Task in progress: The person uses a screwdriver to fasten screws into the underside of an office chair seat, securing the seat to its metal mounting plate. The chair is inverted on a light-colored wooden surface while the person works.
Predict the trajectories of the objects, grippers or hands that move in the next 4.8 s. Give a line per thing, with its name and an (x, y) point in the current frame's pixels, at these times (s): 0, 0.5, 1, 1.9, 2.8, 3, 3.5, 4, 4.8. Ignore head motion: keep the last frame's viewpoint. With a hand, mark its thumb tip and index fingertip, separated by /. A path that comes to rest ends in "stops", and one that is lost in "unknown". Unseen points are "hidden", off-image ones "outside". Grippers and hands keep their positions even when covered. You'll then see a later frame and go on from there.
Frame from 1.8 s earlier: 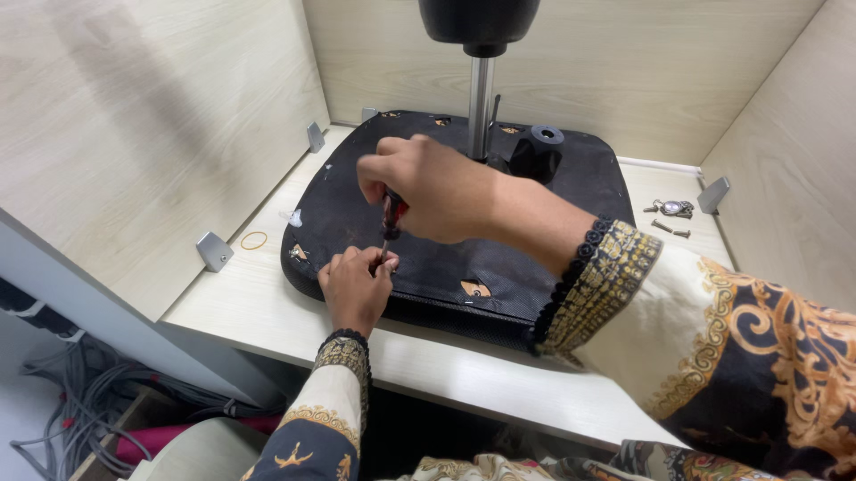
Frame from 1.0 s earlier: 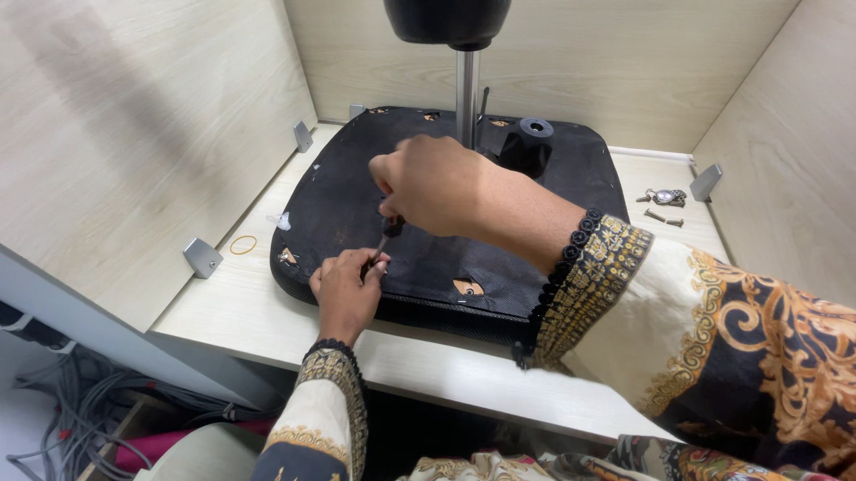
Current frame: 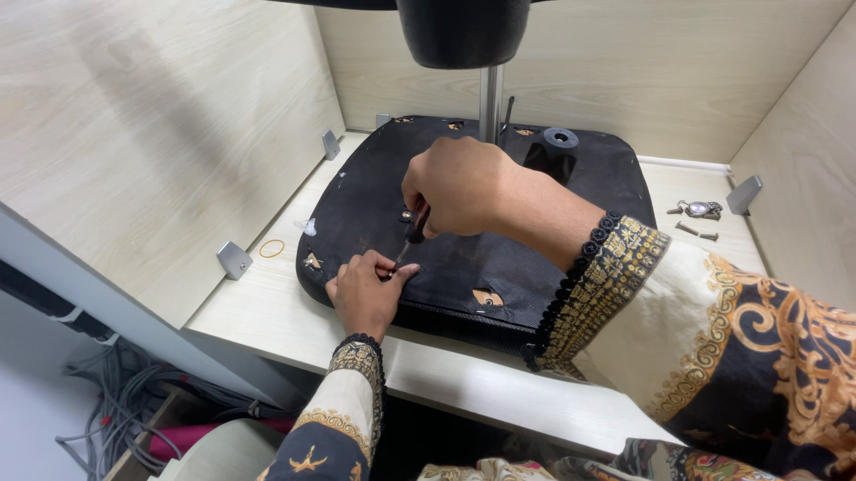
red and black screwdriver: (416, 230) (413, 240) (407, 250) (460, 264) (477, 240) stops
right hand: (434, 235)/(421, 209) (408, 238)/(403, 195) (420, 259)/(420, 224) (491, 270)/(488, 264) (490, 254)/(499, 253) stops

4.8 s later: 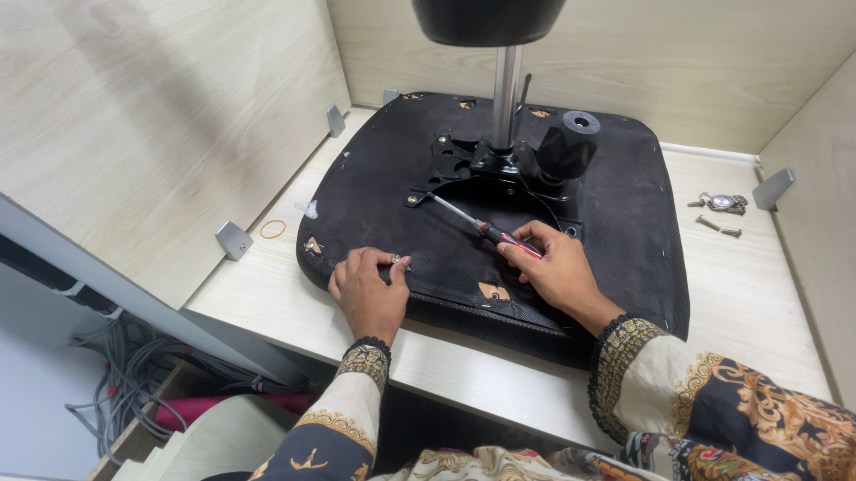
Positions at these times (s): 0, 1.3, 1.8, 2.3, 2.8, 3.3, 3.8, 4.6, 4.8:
red and black screwdriver: (488, 230) (490, 229) (491, 230) (521, 201) (702, 185) (772, 212) (729, 217) (712, 222) (688, 214)
small metal screw: (397, 259) (396, 256) (407, 262) (478, 230) (652, 208) (716, 194) (706, 204) (692, 219) (692, 219)
left hand: (404, 262)/(392, 266) (417, 252)/(398, 260) (404, 263)/(404, 266) (476, 233)/(476, 231) (657, 209)/(659, 202) (742, 223)/(743, 222) (704, 239)/(702, 229) (693, 260)/(702, 237) (666, 262)/(670, 236)
right hand: (502, 246)/(510, 245) (504, 246)/(512, 244) (504, 245)/(513, 244) (512, 248)/(512, 235) (667, 205)/(665, 212) (747, 226)/(739, 233) (710, 234)/(708, 237) (691, 246)/(693, 243) (668, 241)/(672, 237)

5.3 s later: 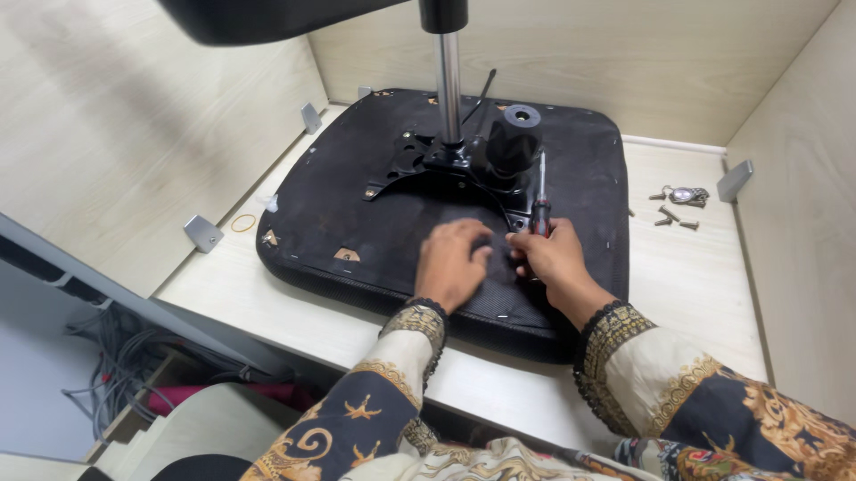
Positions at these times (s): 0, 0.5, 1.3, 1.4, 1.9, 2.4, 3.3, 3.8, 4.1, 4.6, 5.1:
red and black screwdriver: (540, 208) (548, 210) (470, 233) (470, 231) (473, 231) (484, 236) (531, 241) (549, 221) (549, 212) (544, 197) (547, 192)
black office chair: (447, 198) (447, 198) (447, 198) (447, 198) (447, 198) (439, 208) (467, 216) (465, 220) (469, 219) (474, 222) (476, 217)
left hand: (485, 251)/(485, 235) (479, 258)/(468, 230) (428, 220)/(397, 178) (419, 214)/(391, 174) (414, 211)/(398, 178) (422, 217)/(402, 183) (428, 215)/(432, 201) (429, 216)/(433, 205) (427, 218)/(435, 206) (431, 223)/(437, 214) (434, 219)/(439, 212)
right hand: (509, 235)/(526, 232) (512, 236)/(529, 238) (468, 246)/(480, 254) (468, 244)/(478, 252) (473, 243)/(481, 248) (482, 252)/(496, 246) (543, 264)/(555, 247) (552, 257)/(562, 242) (546, 238)/(564, 207) (544, 222)/(564, 208) (548, 220)/(559, 208)

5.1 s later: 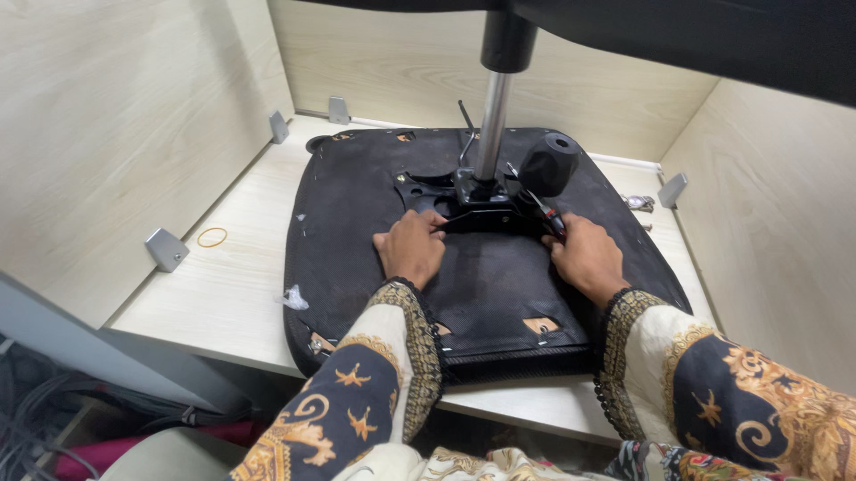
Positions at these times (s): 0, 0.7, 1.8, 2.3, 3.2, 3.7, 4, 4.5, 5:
red and black screwdriver: (547, 214) (536, 206) (515, 196) (518, 225) (534, 210) (476, 230) (468, 230) (459, 222) (438, 226)
black office chair: (479, 234) (470, 236) (456, 235) (452, 251) stops
left hand: (440, 233)/(444, 227) (437, 252)/(440, 239) (443, 247)/(441, 232) (453, 300)/(398, 246) (426, 301)/(409, 278) (425, 300)/(407, 279) (424, 298)/(408, 281) (420, 296)/(410, 287) (421, 290)/(407, 292)
right hand: (548, 241)/(557, 229) (539, 229)/(554, 220) (520, 212)/(535, 202) (534, 247)/(544, 227) (550, 178)/(569, 174) (459, 214)/(489, 207) (449, 213)/(471, 194) (441, 207)/(476, 152) (420, 218)/(409, 176)

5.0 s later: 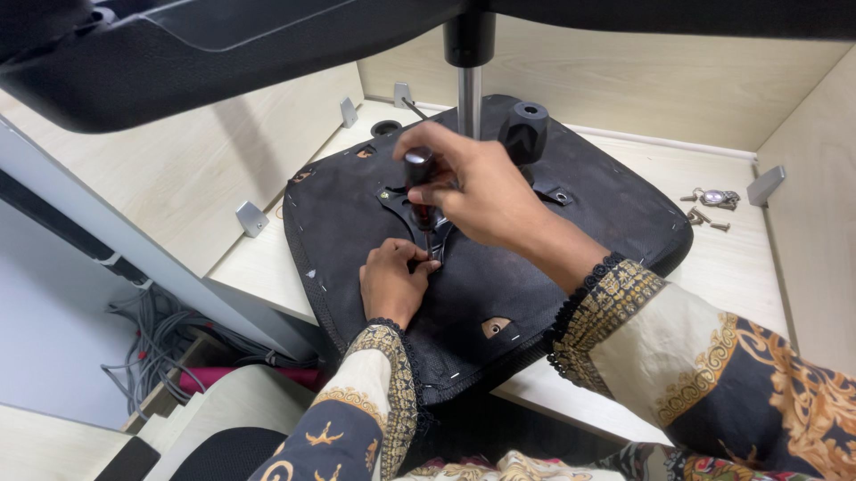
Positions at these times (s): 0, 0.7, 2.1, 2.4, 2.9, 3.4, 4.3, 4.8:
red and black screwdriver: (423, 200) (421, 193) (427, 198) (445, 192) (402, 190) (408, 204) (434, 191) (441, 188)
left hand: (435, 261)/(424, 262) (435, 257)/(422, 255) (443, 256)/(427, 253) (434, 251)/(427, 252) (429, 251)/(416, 242) (422, 262)/(423, 257) (431, 252)/(432, 241) (435, 253)/(432, 248)
right hand: (406, 194)/(394, 155) (413, 151)/(396, 140) (431, 156)/(415, 145) (404, 177)/(403, 157) (393, 227)/(417, 194) (416, 240)/(412, 212) (415, 219)/(441, 192) (416, 211)/(431, 187)

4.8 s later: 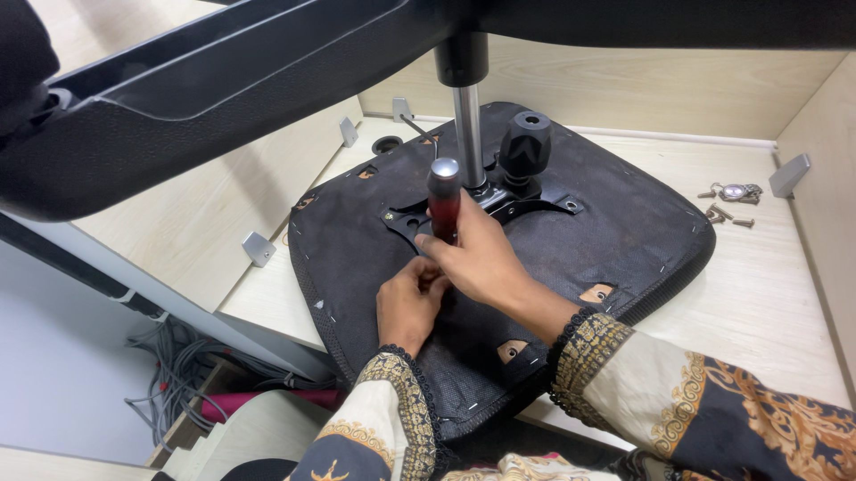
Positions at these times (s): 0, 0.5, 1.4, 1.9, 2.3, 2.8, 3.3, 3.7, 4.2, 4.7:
red and black screwdriver: (444, 214) (444, 213) (439, 213) (435, 216) (436, 214) (441, 211) (448, 209) (444, 228) (433, 192) (478, 192)
right hand: (420, 240)/(434, 213) (422, 245)/(438, 217) (419, 244)/(428, 223) (416, 249)/(426, 224) (417, 251)/(428, 226) (423, 251)/(433, 232) (428, 251)/(442, 243) (428, 263)/(435, 247) (433, 251)/(443, 242) (452, 249)/(464, 237)

